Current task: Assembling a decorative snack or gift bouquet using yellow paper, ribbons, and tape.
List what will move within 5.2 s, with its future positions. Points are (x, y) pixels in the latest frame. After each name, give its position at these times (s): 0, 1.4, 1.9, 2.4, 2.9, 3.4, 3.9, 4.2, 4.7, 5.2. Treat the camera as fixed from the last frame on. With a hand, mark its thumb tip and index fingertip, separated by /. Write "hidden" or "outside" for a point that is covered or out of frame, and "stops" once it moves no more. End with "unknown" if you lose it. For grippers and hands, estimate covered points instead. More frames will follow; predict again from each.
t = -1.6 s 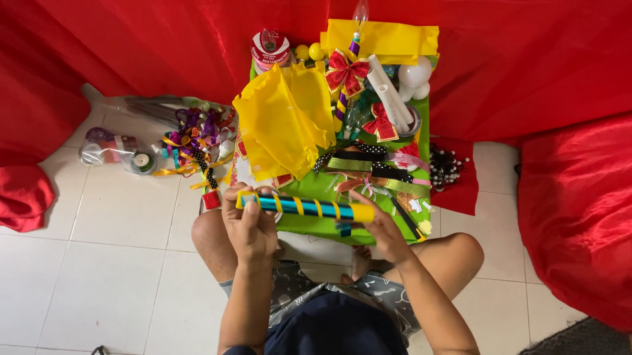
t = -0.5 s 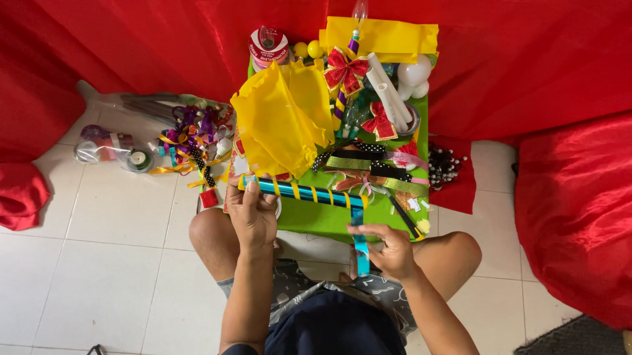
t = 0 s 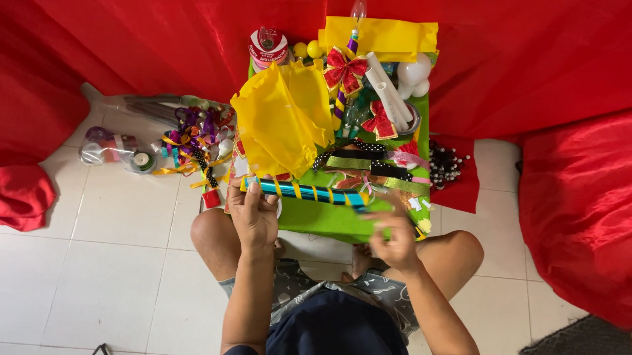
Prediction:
yellow paper tube: (305, 192) (401, 221) (475, 232) (410, 222) (314, 211) stops
teal metallic ribbon: (324, 195) (361, 174) (355, 132) (346, 139) stops
green glitter ribbon: (367, 171) (367, 171) (367, 171) (367, 171) (367, 171) (367, 171) (335, 153) (329, 127) (319, 111) (318, 101)
light pink satin ribbon: (421, 180) (421, 180) (421, 180) (421, 180) (421, 180) (421, 180) (421, 180) (367, 175) (360, 169) (358, 163)
left hand: (252, 186)/(247, 182) (265, 128)/(272, 126) (332, 99)/(346, 112) (337, 147)/(342, 148) (292, 191)/(305, 193) (293, 188)/(306, 192) (301, 192)/(311, 195) stops
right hand: (373, 228)/(374, 222) (397, 251)/(401, 240) (446, 249)/(453, 242) (398, 247)/(400, 236) (333, 224)/(332, 214) (350, 165)/(344, 157) (339, 157)/(340, 153) (344, 134)/(349, 131) (353, 129)/(362, 125) (348, 118)/(356, 118)

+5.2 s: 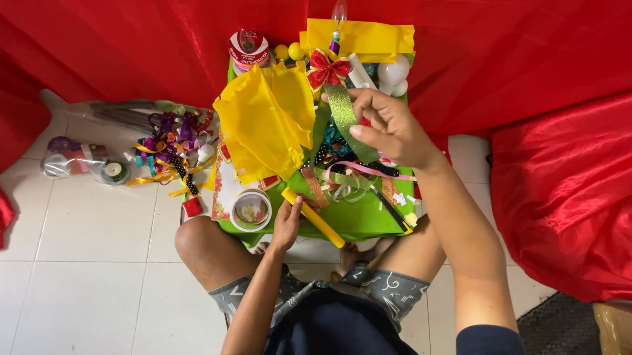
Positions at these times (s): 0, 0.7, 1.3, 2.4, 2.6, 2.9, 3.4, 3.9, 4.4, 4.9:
green glitter ribbon: (341, 110) (332, 141) (317, 152) stops
copper glitter ribbon: (316, 189) (316, 189) (316, 189) (316, 188) (316, 187) (315, 184) (356, 168) (359, 179) stops
pink glitter ribbon: (390, 159) (390, 159) (390, 159) (390, 159) (390, 159) (390, 159) (387, 157) (385, 155) (403, 122) (408, 115)
right hand: (357, 125)/(364, 124) (362, 139)/(360, 124) (342, 172)/(331, 162) (322, 202)/(324, 197) (310, 191)/(321, 186) (310, 187)/(315, 185) (365, 164)/(367, 164) (404, 162)/(404, 152) (425, 117)/(424, 113) (433, 92)/(436, 92)

